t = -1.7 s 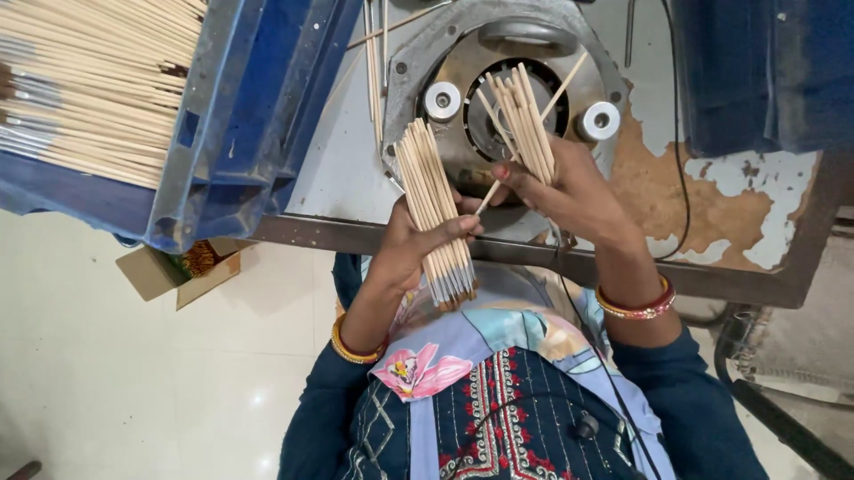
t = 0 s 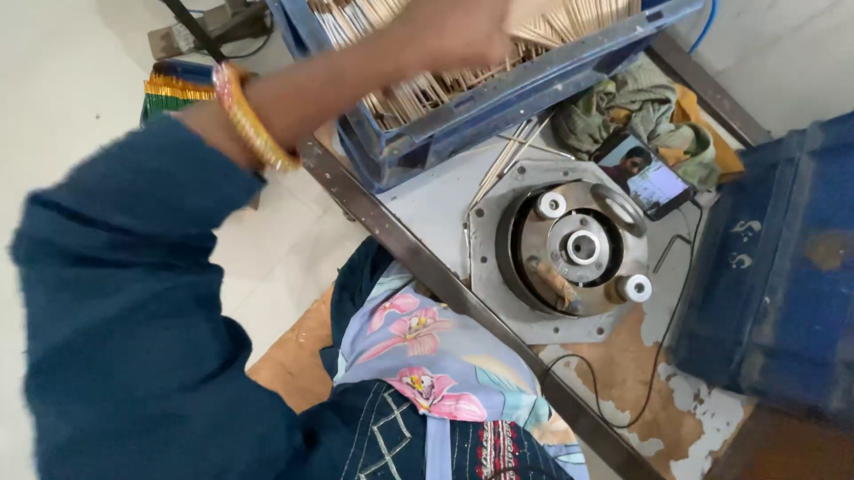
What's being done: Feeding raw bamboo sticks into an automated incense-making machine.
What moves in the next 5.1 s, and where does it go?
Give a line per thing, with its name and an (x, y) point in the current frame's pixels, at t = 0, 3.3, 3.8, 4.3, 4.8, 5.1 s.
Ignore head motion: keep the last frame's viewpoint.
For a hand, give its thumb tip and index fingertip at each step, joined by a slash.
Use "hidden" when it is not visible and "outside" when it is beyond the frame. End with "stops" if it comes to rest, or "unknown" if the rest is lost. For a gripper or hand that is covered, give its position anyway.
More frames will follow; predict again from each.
large bundle of wooden paintbrushes: hidden hidden (489, 334) (502, 315) (461, 286) (456, 314)
small bunch of wooden paintbrushes: hidden hidden hidden hidden (692, 321) (619, 293)

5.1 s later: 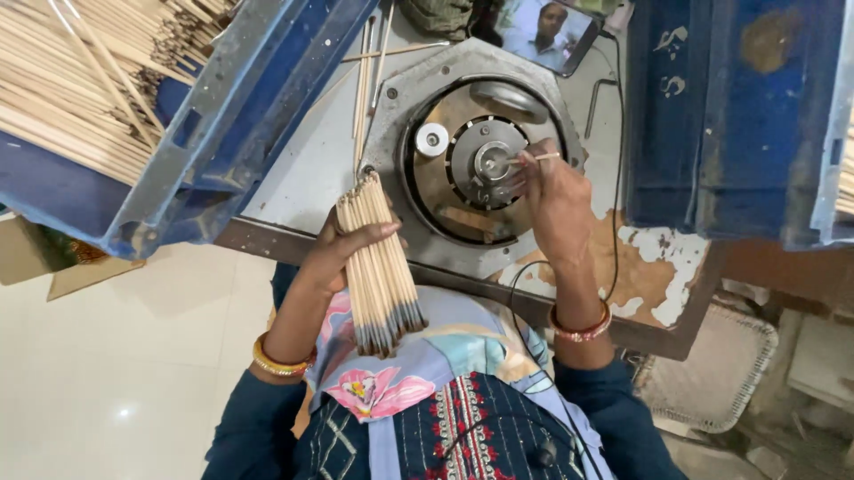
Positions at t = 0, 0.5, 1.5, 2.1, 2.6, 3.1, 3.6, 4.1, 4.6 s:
large bundle of wooden paintbrushes: (378, 267) (393, 259) (395, 251) (372, 259) (402, 265) (364, 264) (398, 255) (368, 280) (381, 256)
small bunch of wooden paintbrushes: (531, 159) (428, 235) (435, 231) (497, 153) (455, 234) (496, 162) (452, 236) (496, 178) (530, 165)
left hand: (385, 230)/(382, 204) (423, 257)/(417, 210) (418, 254)/(413, 205) (388, 242)/(383, 221) (431, 262)/(438, 217) (381, 239)/(370, 208) (420, 261)/(420, 216) (383, 251)/(375, 225) (405, 243)/(399, 217)
right hand: (527, 162)/(528, 162) (453, 235)/(453, 220) (463, 228)/(460, 218) (497, 169)/(494, 158) (456, 246)/(455, 229) (520, 171)/(516, 159) (475, 239)/(468, 221) (508, 181)/(508, 156) (528, 190)/(531, 182)

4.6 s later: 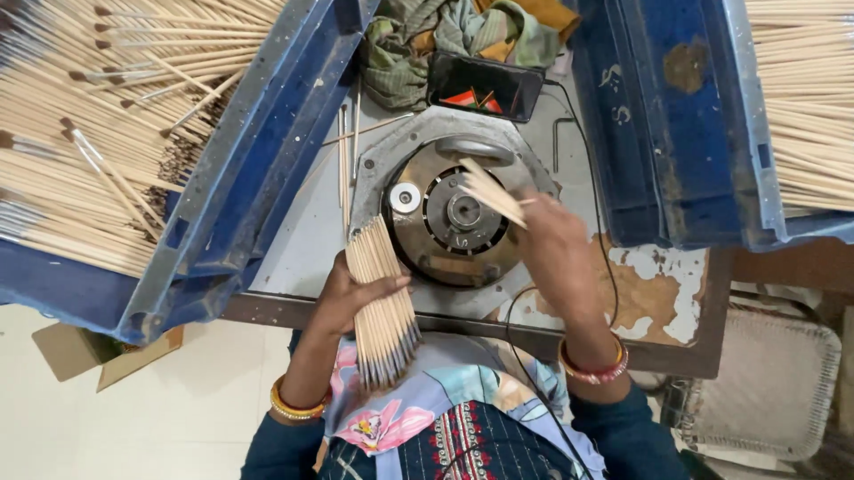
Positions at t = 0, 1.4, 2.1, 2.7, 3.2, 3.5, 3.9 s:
large bundle of wooden paintbrushes: (382, 304) (391, 308) (386, 314) (375, 324) (388, 300) (378, 315) (389, 308)
small bunch of wooden paintbrushes: (507, 205) (427, 281) (469, 244) (470, 211) (540, 228) (475, 208) (446, 279)
left hand: (402, 290)/(396, 266) (419, 301)/(412, 263) (405, 291)/(395, 263) (388, 300)/(381, 274) (419, 288)/(409, 262) (389, 289)/(383, 268) (424, 300)/(419, 269)
right hand: (509, 228)/(511, 220) (458, 284)/(447, 265) (457, 256)/(449, 232) (488, 223)/(478, 200) (509, 241)/(507, 225) (496, 222)/(489, 200) (470, 284)/(464, 265)

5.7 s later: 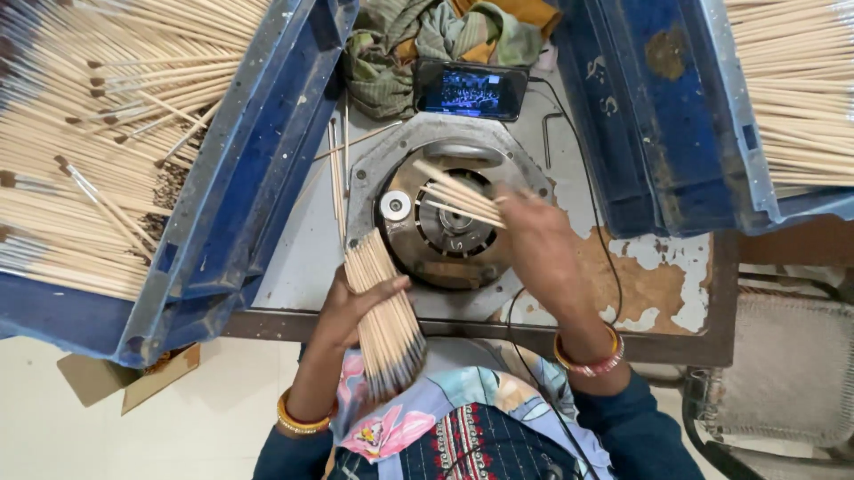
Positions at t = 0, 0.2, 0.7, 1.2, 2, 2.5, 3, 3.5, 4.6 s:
large bundle of wooden paintbrushes: (384, 313) (375, 325) (383, 309) (349, 299) (371, 312) (364, 325) (377, 327) (376, 309) (378, 322)
small bunch of wooden paintbrushes: (480, 208) (454, 212) (496, 229) (539, 210) (513, 229) (454, 217) (460, 211) (418, 284) (465, 211)
left hand: (400, 287)/(393, 274) (375, 293)/(376, 282) (409, 295)/(402, 270) (362, 267)/(358, 249) (397, 297)/(393, 274) (375, 298)/(367, 280) (369, 276)/(375, 269) (403, 301)/(394, 271) (388, 292)/(379, 269)
right hand: (498, 224)/(495, 207) (481, 224)/(470, 207) (468, 249)/(477, 232) (501, 220)/(504, 204) (486, 236)/(481, 220) (465, 232)/(449, 208) (487, 224)/(476, 200) (437, 292)/(417, 248) (492, 223)/(481, 198)

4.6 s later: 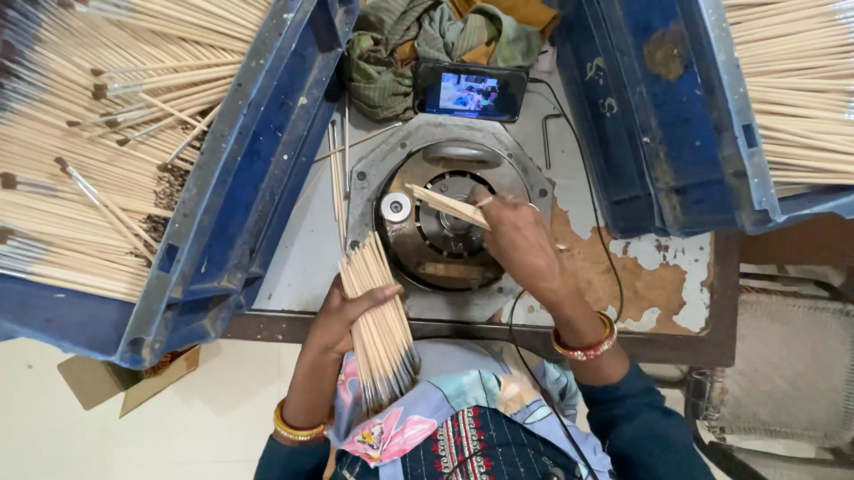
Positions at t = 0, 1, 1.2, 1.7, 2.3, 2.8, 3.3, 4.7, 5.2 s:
small bunch of wooden paintbrushes: (466, 212) (455, 207) (458, 211) (462, 220) (444, 281) (456, 212) (467, 210) (419, 282) (457, 223)
left hand: (389, 292)/(380, 270) (371, 288)/(373, 275) (383, 295)/(375, 276) (376, 281)/(382, 273) (408, 304)/(398, 267) (383, 296)/(378, 281) (403, 295)/(394, 276) (406, 302)/(396, 269) (377, 297)/(376, 283)
right hand: (492, 224)/(481, 199) (478, 218)/(465, 193) (468, 226)/(456, 198) (486, 225)/(470, 202) (460, 291)/(438, 265) (470, 222)/(458, 204) (486, 225)/(472, 201) (432, 289)/(431, 265) (477, 231)/(465, 203)

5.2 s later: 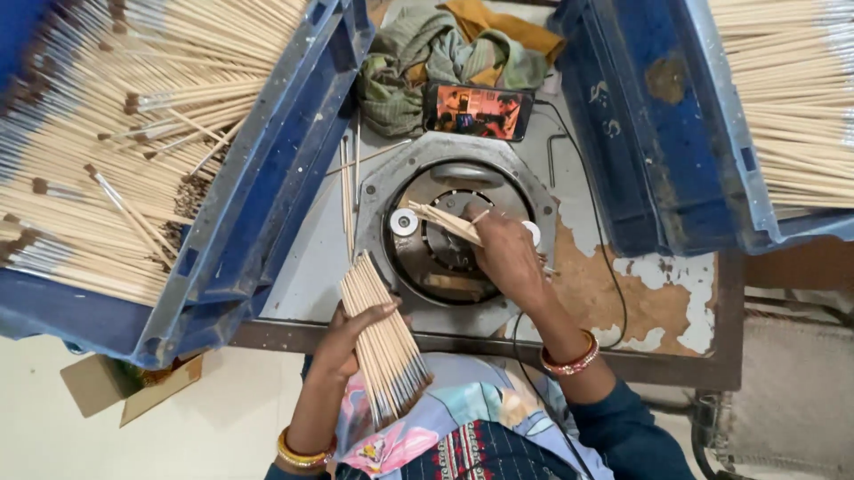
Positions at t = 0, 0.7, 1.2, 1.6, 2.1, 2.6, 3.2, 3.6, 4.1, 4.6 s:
large bundle of wooden paintbrushes: (382, 336) (386, 323) (393, 316) (377, 325) (387, 319) (378, 326) (387, 326) (389, 318) (384, 323) (391, 320)
small bunch of wooden paintbrushes: (463, 229) (470, 218) (443, 287) (466, 220) (463, 268) (462, 218) (469, 225) (444, 263) (467, 220) (461, 283)
left hand: (383, 301)/(382, 286) (396, 285)/(395, 271) (421, 309)/(415, 271) (392, 301)/(386, 282) (416, 307)/(410, 273) (389, 302)/(384, 286) (394, 297)/(391, 281) (413, 302)/(399, 274) (386, 291)/(386, 277) (418, 311)/(413, 285)
right hand: (482, 238)/(471, 210) (487, 230)/(476, 193) (444, 296)/(439, 273) (482, 230)/(474, 202) (452, 286)/(451, 263) (478, 233)/(466, 212) (491, 235)/(477, 202) (456, 265)/(452, 240) (487, 234)/(476, 204) (473, 295)/(458, 266)

